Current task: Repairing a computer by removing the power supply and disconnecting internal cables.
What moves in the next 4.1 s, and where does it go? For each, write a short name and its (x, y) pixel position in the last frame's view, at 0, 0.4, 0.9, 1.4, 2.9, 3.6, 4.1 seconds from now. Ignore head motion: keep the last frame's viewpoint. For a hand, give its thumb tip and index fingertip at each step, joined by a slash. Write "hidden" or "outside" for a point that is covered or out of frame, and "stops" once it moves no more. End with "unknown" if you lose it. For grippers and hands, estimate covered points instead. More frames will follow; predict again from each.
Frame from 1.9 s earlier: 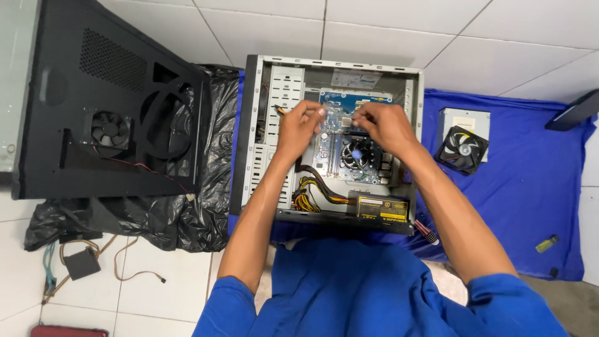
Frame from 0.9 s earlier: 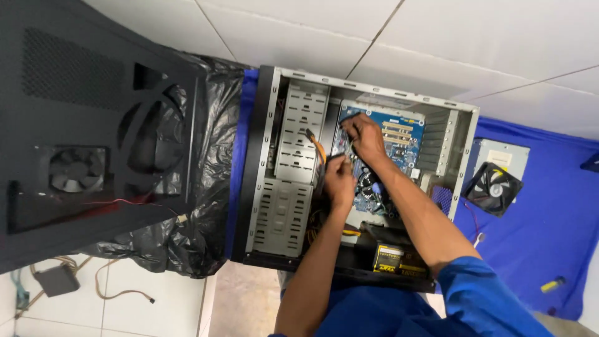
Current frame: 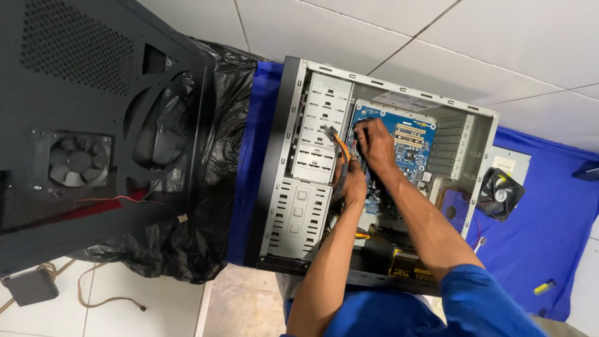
left hand: (353, 158)/(353, 161) (352, 158)/(350, 156) (350, 161)/(356, 158) (354, 153)/(351, 149) (350, 152)/(345, 151) (350, 151)/(348, 151) (351, 150)/(352, 153)
right hand: (356, 129)/(358, 129) (352, 133)/(354, 129) (360, 155)/(356, 148) (354, 137)/(354, 135) (354, 137)/(352, 135) (353, 134)/(353, 132) (356, 137)/(356, 134)

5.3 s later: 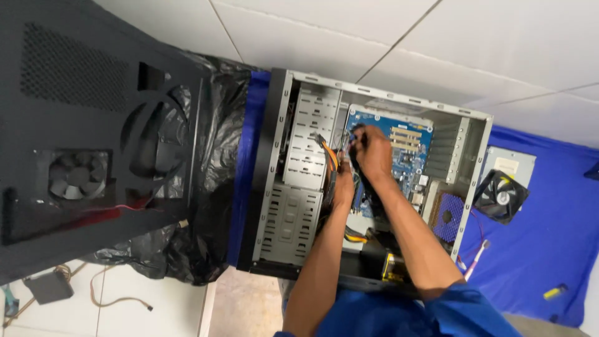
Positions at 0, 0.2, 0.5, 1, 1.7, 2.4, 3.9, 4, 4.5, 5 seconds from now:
left hand: (349, 153)/(344, 155) (350, 151)/(347, 155) (352, 158)/(344, 152) (350, 146)/(344, 137) (345, 150)/(347, 144) (345, 152)/(345, 145) (345, 143)/(348, 134) (343, 143)/(349, 136) (346, 137)/(347, 138) (346, 148)/(347, 149)
right hand: (355, 143)/(357, 138) (352, 144)/(349, 140) (356, 147)/(359, 148) (354, 143)/(355, 142) (352, 140)/(351, 140) (356, 143)/(360, 130) (356, 140)/(356, 130) (356, 141)/(357, 131) (394, 178)/(400, 162) (415, 215)/(416, 206)

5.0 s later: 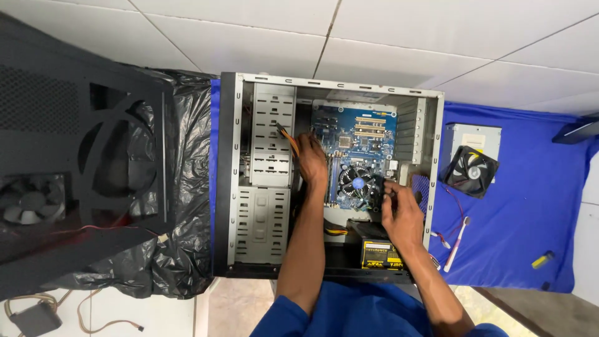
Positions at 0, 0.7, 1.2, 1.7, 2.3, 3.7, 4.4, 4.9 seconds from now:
left hand: (315, 142)/(317, 142) (316, 136)/(309, 128) (317, 137)/(311, 131) (318, 133)/(313, 130) (319, 136)/(315, 133) (321, 145)/(317, 136) (318, 131)/(315, 135) (310, 133)/(309, 121)
right hand: (387, 195)/(385, 185) (385, 199)/(383, 188) (383, 198)/(382, 187) (381, 198)/(380, 187) (381, 198)/(380, 187) (383, 202)/(383, 190) (390, 206)/(389, 196) (419, 229)/(423, 217)

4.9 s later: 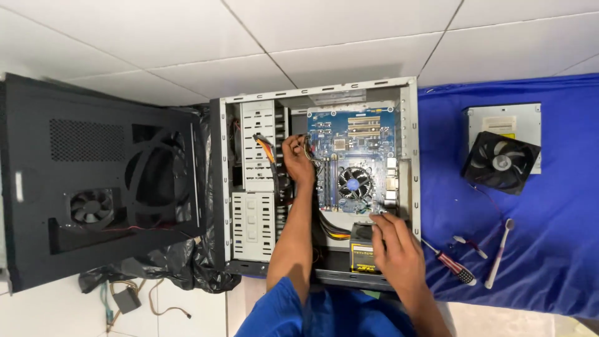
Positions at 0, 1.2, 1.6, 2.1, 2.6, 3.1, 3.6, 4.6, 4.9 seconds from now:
thick black-sleeved motherboard power cable: (321, 219) (321, 219) (321, 219) (321, 219) (321, 219) (319, 218) (327, 223) (320, 207) (317, 206)
left hand: (300, 146)/(296, 135) (308, 144)/(304, 140) (309, 148)/(307, 142) (307, 144)/(306, 140) (307, 173)/(306, 162) (315, 169)/(310, 173) (323, 196)/(316, 192) (205, 228)/(209, 223) (203, 225)/(207, 223)
right hand: (377, 226)/(376, 214) (376, 225)/(372, 214) (375, 225)/(371, 212) (374, 225)/(371, 214) (373, 229)/(368, 216) (366, 232)/(361, 223) (329, 209)/(331, 199) (327, 177)/(335, 180) (323, 178)/(333, 176)

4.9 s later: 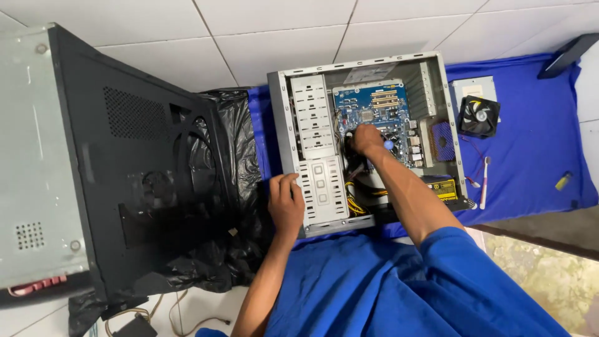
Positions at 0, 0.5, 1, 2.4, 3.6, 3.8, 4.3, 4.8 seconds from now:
orange, yellow and black drive power cable: hidden hidden hidden (335, 127) (345, 144) (345, 147) (340, 131) (347, 131)
thick black-sleeved motherboard power cable: (355, 165) (356, 177) (356, 167) (377, 177) stops
left hand: (293, 180)/(299, 176) (292, 172)/(298, 169) (293, 171)/(301, 170) (340, 137)/(335, 136) (345, 144)/(342, 148) (345, 148)/(343, 152) (338, 132)/(334, 135) (343, 135)/(342, 138)
right hand: (355, 138)/(361, 136) (344, 145)/(347, 147) (357, 138)/(361, 135) (431, 166)/(428, 163) (438, 161)/(432, 160) stops

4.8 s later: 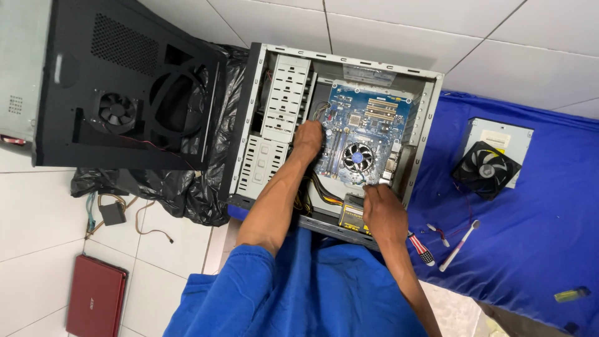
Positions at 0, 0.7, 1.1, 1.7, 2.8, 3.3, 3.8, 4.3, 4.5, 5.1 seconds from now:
black case fan: (487, 170) (487, 170) (487, 170) (487, 170) (487, 170) (487, 170) (482, 176) (445, 220) stops
left hand: (315, 135)/(316, 138) (320, 138)/(319, 138) (317, 136)/(317, 137) (316, 134)/(317, 136) (314, 135)/(318, 130) (323, 185)/(326, 172) (341, 217)/(336, 210) (344, 216)/(340, 207) stops
right hand: (368, 194)/(366, 189) (367, 193)/(366, 190) (367, 194)/(365, 190) (366, 202)/(366, 198) (394, 270)/(398, 261) (443, 243)/(456, 234) (481, 189)/(485, 192) (473, 229)/(473, 225) (495, 188)/(511, 197) (479, 165)/(514, 175)

